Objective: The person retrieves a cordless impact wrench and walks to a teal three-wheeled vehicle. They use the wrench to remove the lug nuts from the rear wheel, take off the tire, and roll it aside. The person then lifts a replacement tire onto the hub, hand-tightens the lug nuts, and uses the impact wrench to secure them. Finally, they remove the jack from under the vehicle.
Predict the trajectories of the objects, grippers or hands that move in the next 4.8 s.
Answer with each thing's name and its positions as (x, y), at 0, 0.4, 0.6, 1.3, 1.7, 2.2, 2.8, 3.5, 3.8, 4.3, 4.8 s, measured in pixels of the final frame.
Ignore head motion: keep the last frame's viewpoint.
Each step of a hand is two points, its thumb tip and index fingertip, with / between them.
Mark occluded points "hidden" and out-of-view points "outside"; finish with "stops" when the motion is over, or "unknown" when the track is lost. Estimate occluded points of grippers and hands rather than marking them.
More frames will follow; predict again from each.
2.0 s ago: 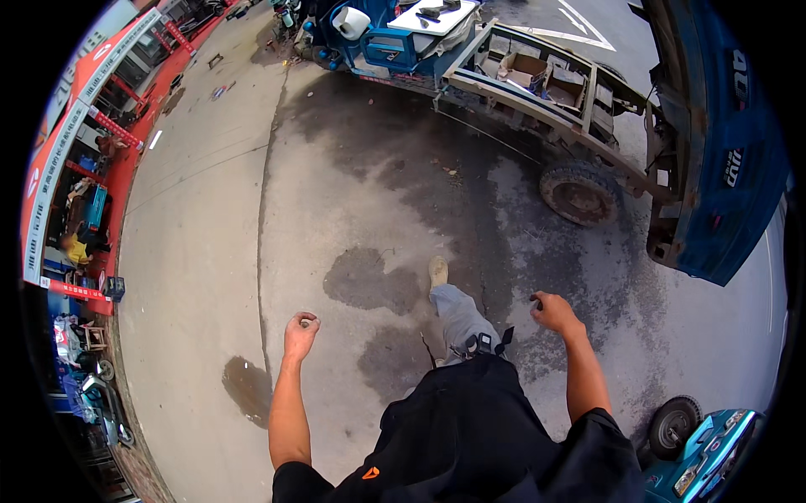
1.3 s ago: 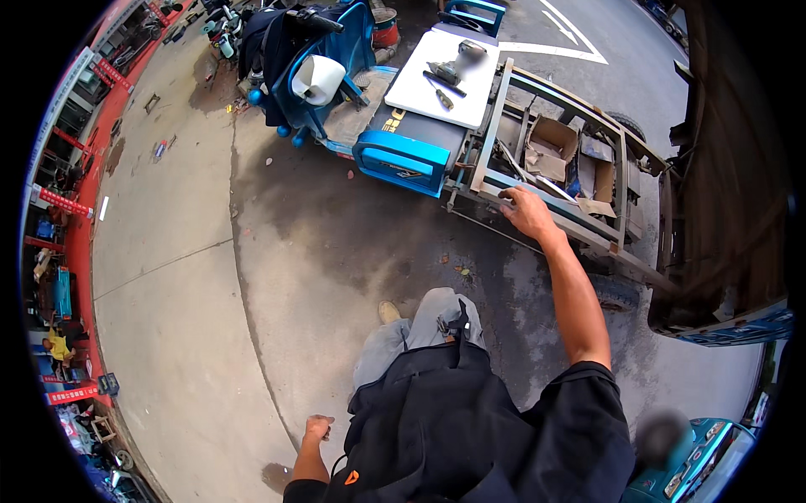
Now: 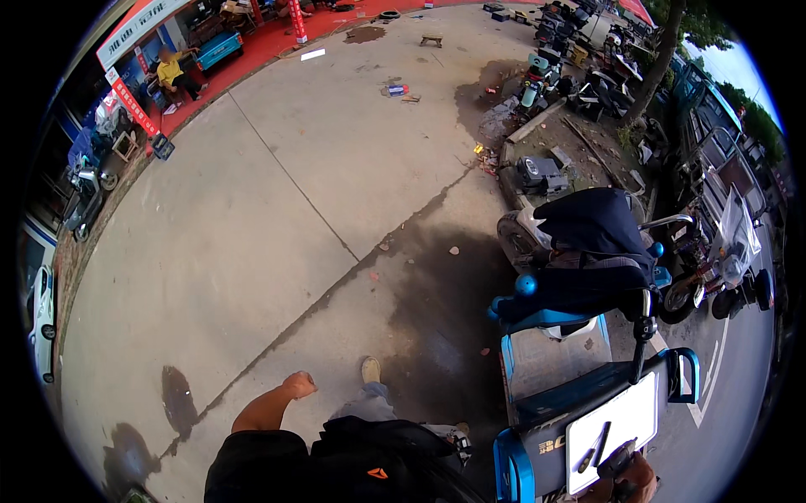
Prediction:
cordless impact wrench: (620, 468) (469, 385) (410, 285) (390, 108) (387, 77) (405, 27) (414, 11) outside outside outside outside
dark metal socket: hidden hidden (267, 229) (294, 85) (307, 48) hidden hidden outside outside outside outside
left hand: (315, 390)/(310, 390) (322, 280)/(320, 278) (270, 231)/(267, 233) (277, 130)/(275, 134) (311, 48)/(309, 50) (334, 42)/(330, 44) (361, 9)/(359, 11) outside outside outside outside
right hand: (608, 473)/(622, 454) (467, 407)/(488, 375) (415, 301)/(424, 288) (386, 113)/(396, 119) (383, 82)/(384, 86) (401, 31)/(402, 33) (411, 12)/(412, 15) outside/(419, 1) outside outside outside

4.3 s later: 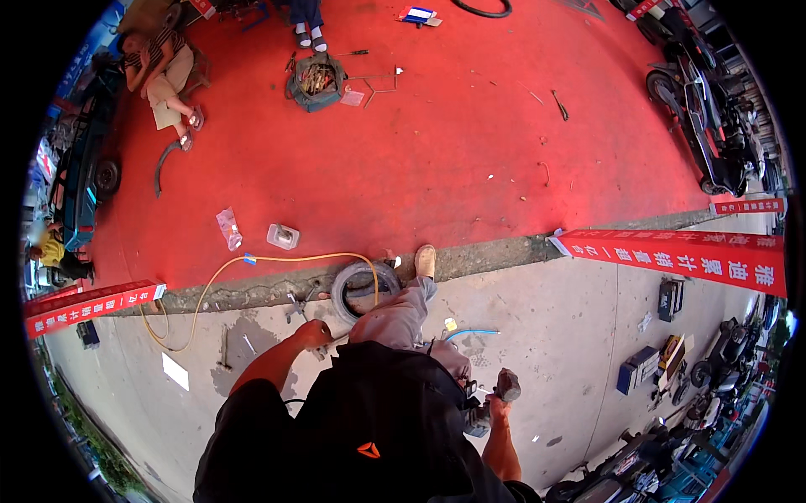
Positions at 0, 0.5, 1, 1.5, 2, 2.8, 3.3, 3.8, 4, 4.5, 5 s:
cordless impact wrench: (502, 391) (514, 193) (445, 44) (339, 70) (352, 92) (349, 88) (348, 79) (345, 83) (344, 82) (341, 43) outside
silver wrench socket: hidden hidden hidden hidden hidden hidden (316, 78) (317, 80) (317, 76) (310, 44) (289, 10)
dark metal socket: (271, 337) (308, 201) (281, 107) (311, 89) (330, 98) hidden hidden hidden hidden hidden hidden
left hand: (331, 343)/(326, 341) (324, 198)/(321, 204) (293, 101)/(292, 108) (314, 87)/(314, 89) (331, 98)/(329, 97) (334, 103)/(332, 104) (318, 79)/(315, 76) (321, 77)/(318, 79) (313, 73)/(318, 78) (305, 42)/(310, 46) (280, 13)/(285, 14)
right hand: (489, 392)/(498, 378) (507, 202)/(508, 206) (438, 53)/(441, 51) (331, 75)/(335, 73) (343, 96)/(348, 96) (339, 92)/(344, 92) (339, 84)/(343, 83) (336, 86)/(340, 89) (335, 85)/(336, 88) (333, 46)/(331, 51) (317, 3)/(313, 9)

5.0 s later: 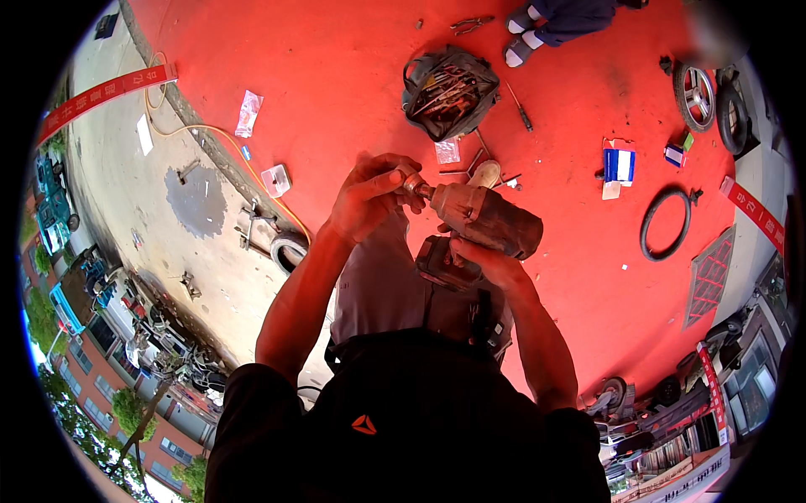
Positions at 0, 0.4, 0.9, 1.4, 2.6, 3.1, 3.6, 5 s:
cordless impact wrench: (484, 223) (310, 260) (148, 271) (112, 215) (75, 206) (67, 212) (61, 206) (50, 198)
silver wrench socket: (413, 184) (220, 246) (137, 293) hidden (79, 216) (69, 219) (61, 210) (50, 200)
left hand: (393, 172)/(412, 162) (210, 251)/(224, 229) (138, 300)/(134, 283) (112, 237)/(118, 237) (139, 248)/(143, 250) (118, 240)/(120, 241) (91, 239)/(93, 239) (75, 213)/(76, 213)
right hand: (454, 240)/(451, 216) (301, 267)/(299, 237) (139, 270)/(155, 263) (113, 220)/(115, 220) (76, 211)/(76, 207) (69, 217)/(70, 216) (61, 211)/(63, 209) (50, 200)/(51, 199)

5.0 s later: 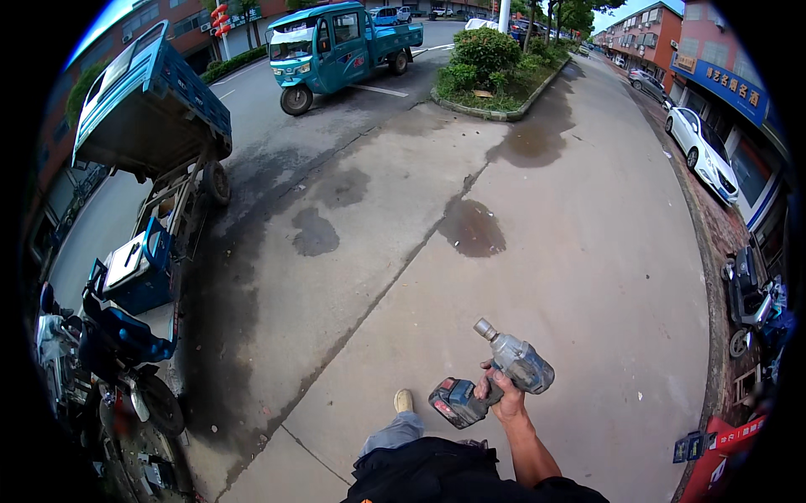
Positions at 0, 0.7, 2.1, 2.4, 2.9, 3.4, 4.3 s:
cordless impact wrench: (514, 365) (430, 104) (411, 45) (410, 44) (414, 34) (413, 36) (403, 61)
silver wrench socket: (485, 328) (416, 98) (407, 45) (405, 43) (411, 35) (409, 36) (398, 60)
left hand: (336, 493)/(336, 494) (327, 226)/(324, 233) (360, 78)/(359, 81) (374, 52)/(373, 54) (374, 66)/(373, 67) (396, 40)/(395, 42) (399, 57)/(399, 59)
right hand: (497, 371)/(486, 365) (422, 105)/(417, 110) (407, 45)/(406, 48) (407, 43)/(406, 45) (411, 34)/(410, 37) (410, 36)/(410, 37) (403, 61)/(402, 62)

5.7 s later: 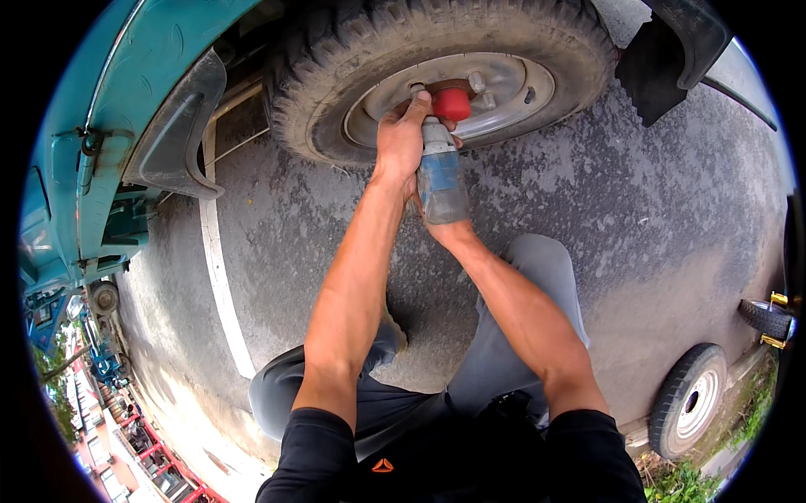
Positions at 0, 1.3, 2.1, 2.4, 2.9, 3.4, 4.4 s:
cordless impact wrench: (441, 176) (503, 159) (498, 153) (495, 156) (523, 184) (523, 175) (517, 169)
silver wrench socket: hidden (478, 91) (476, 87) (478, 87) (491, 117) stops
silver lug nut: hidden hidden (422, 108) (441, 129) hidden hidden (382, 247)
left hand: (426, 91)/(439, 107) (424, 87)/(449, 102) (412, 92)/(431, 100) (436, 106)/(449, 106) (482, 101)/(488, 119) (430, 189)/(439, 194) (467, 159)/(465, 153)
right hand: (417, 177)/(417, 164) (466, 174)/(476, 158) (456, 166)/(465, 153) (454, 168)/(462, 149) (485, 200)/(496, 180) (489, 191)/(503, 176) (498, 173)/(500, 162)

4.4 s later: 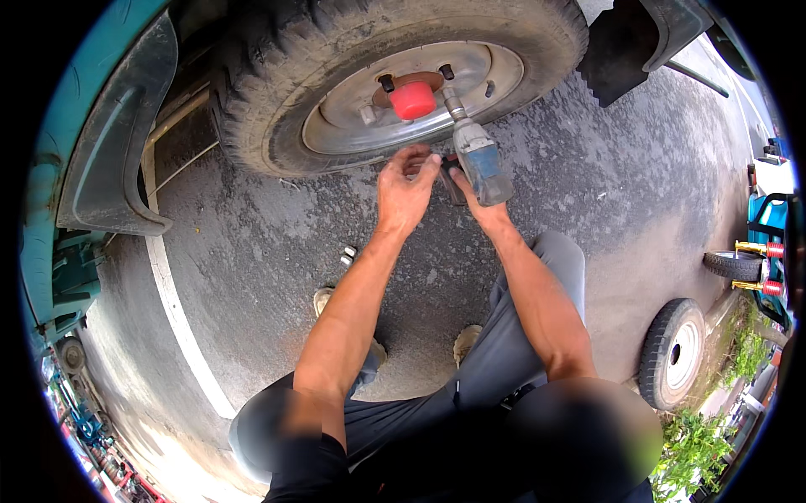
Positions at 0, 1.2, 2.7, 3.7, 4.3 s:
cordless impact wrench: (480, 161) (482, 163) (453, 176) (449, 194) (462, 194)
silver wrench socket: (455, 108) (456, 99) (428, 126) (420, 145) (432, 138)
left hand: (432, 156)/(427, 150) (459, 106)/(458, 108) (431, 129)/(424, 129) (406, 132)/(416, 136) (424, 113)/(421, 117)
right hand: (461, 168)/(461, 156) (440, 173)/(446, 159) (428, 183)/(436, 161) (433, 208)/(430, 196) (433, 207)/(442, 195)

